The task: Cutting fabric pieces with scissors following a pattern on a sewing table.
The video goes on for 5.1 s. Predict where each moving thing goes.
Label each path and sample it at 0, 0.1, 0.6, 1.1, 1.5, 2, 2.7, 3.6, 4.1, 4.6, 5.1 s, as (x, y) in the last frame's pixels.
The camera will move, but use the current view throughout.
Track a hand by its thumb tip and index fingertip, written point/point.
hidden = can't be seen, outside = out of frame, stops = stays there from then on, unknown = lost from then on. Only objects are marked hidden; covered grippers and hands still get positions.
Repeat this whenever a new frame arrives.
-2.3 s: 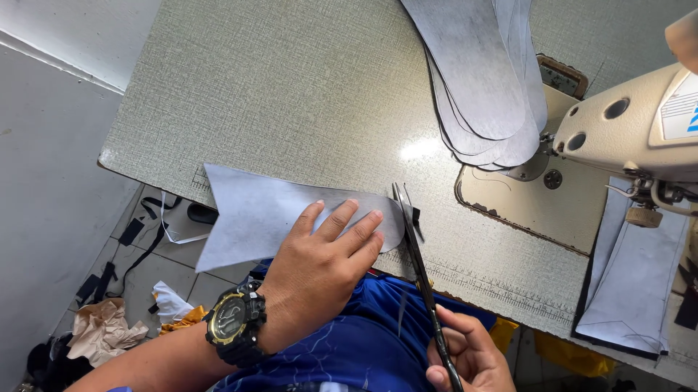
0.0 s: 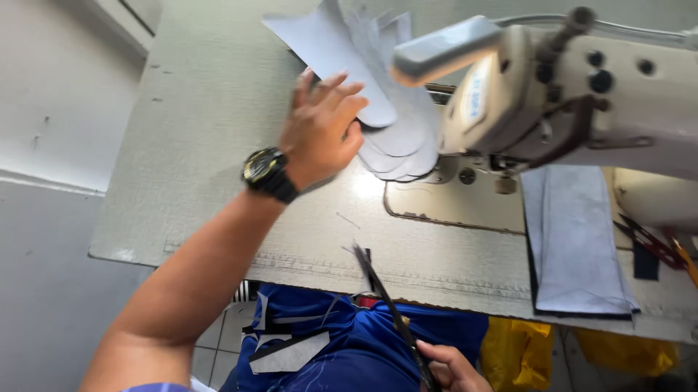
large black tailor scissors: hidden (391, 319) (391, 315) (396, 312) (393, 314) (377, 304) (390, 286) (425, 357) (390, 322) (374, 310) (366, 302)
gray fabric piece with rounded end: (330, 60) (331, 108) stops
gray fabric piece with black backing: (573, 234) (573, 234) (573, 234) (581, 225) (601, 252) (424, 219) (269, 190) (247, 192) (245, 228) (247, 231) (249, 242)
left hand: (357, 126)/(367, 113) (378, 143)/(375, 143) (555, 327)/(569, 295) (575, 302)/(552, 300) (572, 298)/(589, 295) (214, 257)/(214, 237) (329, 242)/(327, 225) (293, 206)/(293, 174) (306, 226)/(287, 187) (304, 228)/(287, 189) (300, 235)/(290, 198)

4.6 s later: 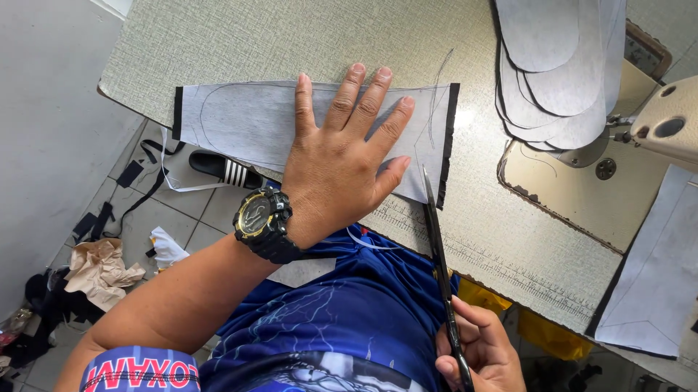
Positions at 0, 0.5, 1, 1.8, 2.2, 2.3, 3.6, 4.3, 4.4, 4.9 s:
large black tailor scissors: (443, 277) (438, 266) (445, 271) (440, 261) (440, 223) (439, 222) (438, 317) (472, 321) (467, 335) (461, 304)
gray fabric piece with black backing: (316, 133) (317, 147) (321, 161) (359, 219) (356, 227) (355, 229) (360, 102) (393, 125) (391, 129) (398, 127)
left hand: (409, 162)/(412, 103) (403, 169)/(412, 117) (410, 219)/(413, 134) (385, 260)/(407, 175) (378, 271)/(407, 190) (378, 270)/(407, 190) (412, 186)/(377, 180) (418, 165)/(426, 115) (419, 166)/(425, 116) (419, 170)/(426, 121)
right hand: (440, 361)/(454, 299) (436, 354)/(451, 292) (451, 359)/(459, 295) (421, 341)/(447, 284) (422, 320)/(445, 265) (420, 321)/(445, 266) outside/(448, 346) outside/(452, 365) outside/(454, 373) outside/(455, 338)

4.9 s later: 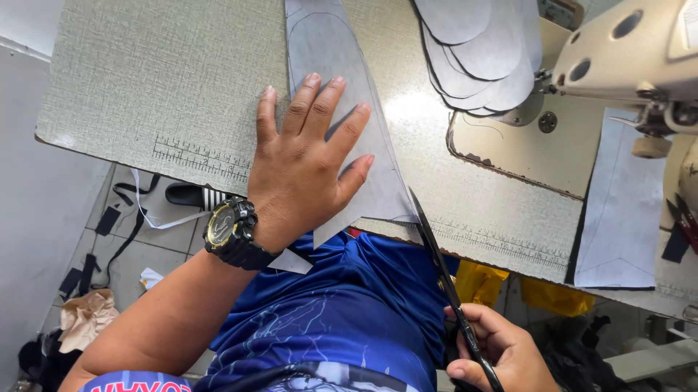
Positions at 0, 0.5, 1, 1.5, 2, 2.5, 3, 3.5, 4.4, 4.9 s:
large black tailor scissors: (445, 279) (449, 282) (437, 278) (434, 278) (435, 285) (425, 258) (420, 250) (416, 242) (411, 243) (404, 246)
gray fabric piece with black backing: (344, 120) (339, 116) (342, 140) (347, 166) (356, 175) (360, 198) (364, 213) (360, 227) (357, 228) (350, 229)
left hand: (370, 157)/(365, 109) (369, 159)/(364, 112) (369, 179)/(368, 134) (372, 197)/(374, 159) (344, 156)/(342, 115) (351, 186)/(348, 144) (356, 202)/(354, 162) (352, 213)/(354, 174) stops
right hand: (446, 368)/(446, 312) (446, 366)/(449, 316) (431, 358)/(436, 304) (424, 351)/(431, 301) (428, 354)/(434, 311) (416, 339)/(420, 303) (406, 328)/(413, 292) (401, 323)/(412, 280) (391, 327)/(405, 279) (383, 327)/(399, 275)

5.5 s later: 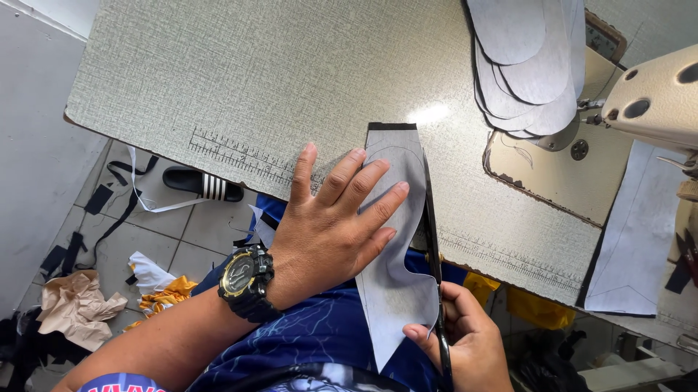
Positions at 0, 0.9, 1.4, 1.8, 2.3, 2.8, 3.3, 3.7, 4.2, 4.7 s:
large black tailor scissors: (434, 248) (438, 268) (439, 281) (441, 275) (442, 291) (446, 283) (444, 296) (444, 289) (441, 283) (441, 279)
gray fabric piece with black backing: (393, 240) (339, 243) (332, 224) (323, 217) (316, 188) (322, 175) (353, 143) (363, 160) (375, 180) (384, 206)
left hand: (392, 230)/(402, 191) (366, 240)/(396, 220) (386, 249)/(396, 223) (382, 241)/(401, 227) (385, 240)/(406, 221) (380, 244)/(405, 228) (389, 223)/(389, 189) (390, 236)/(390, 180) (392, 268)/(397, 200) (382, 251)/(403, 227)
right hand: (408, 330)/(426, 286) (420, 345)/(431, 300) (421, 358)/(434, 315) (423, 352)/(435, 306) (424, 368)/(436, 325) (433, 361)/(443, 315) (434, 379)/(444, 331) (432, 369)/(441, 321) (430, 359)/(439, 319) (429, 352)/(432, 313)

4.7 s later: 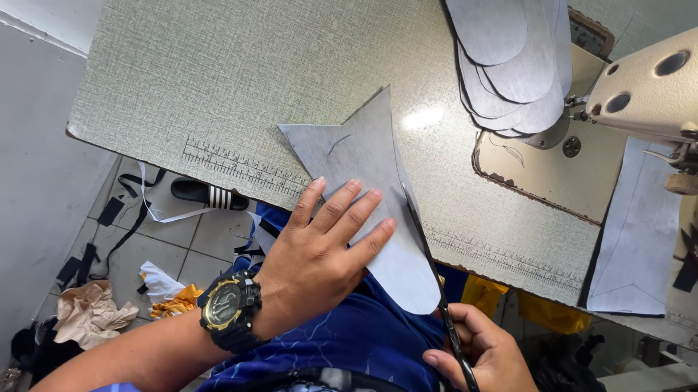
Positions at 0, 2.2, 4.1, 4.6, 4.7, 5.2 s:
large black tailor scissors: (437, 280) hidden (404, 251) (402, 253) stops
gray fabric piece with black backing: (371, 207) (412, 289) (497, 4) stops
left hand: (371, 252)/(390, 227) (381, 296)/(415, 262) unknown

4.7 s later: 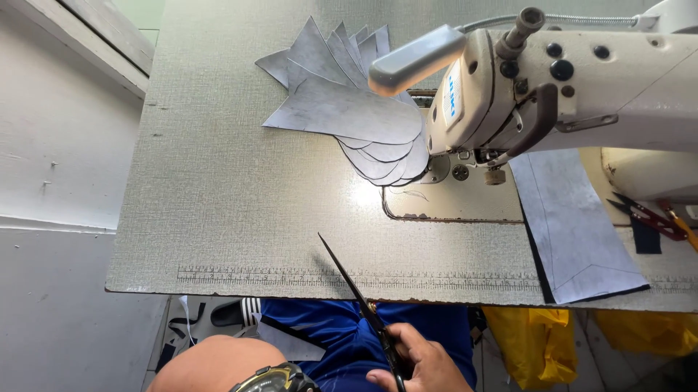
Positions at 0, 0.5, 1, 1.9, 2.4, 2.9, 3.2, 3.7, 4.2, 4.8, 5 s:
large black tailor scissors: (366, 309) (364, 312) (367, 343) (397, 375) (437, 332) (427, 334) (421, 335) (425, 338) (416, 331) (416, 325) (412, 321)
wider gray fabric piece with black backing: (569, 218) (569, 218) (557, 211) (308, 222) (259, 220) (269, 247) (269, 254) (270, 256) (277, 265) (286, 273) (317, 285)
right hand: (368, 375)/(381, 338) (370, 377)/(380, 332) outside/(389, 371) outside/(425, 388) outside/(445, 367) unknown

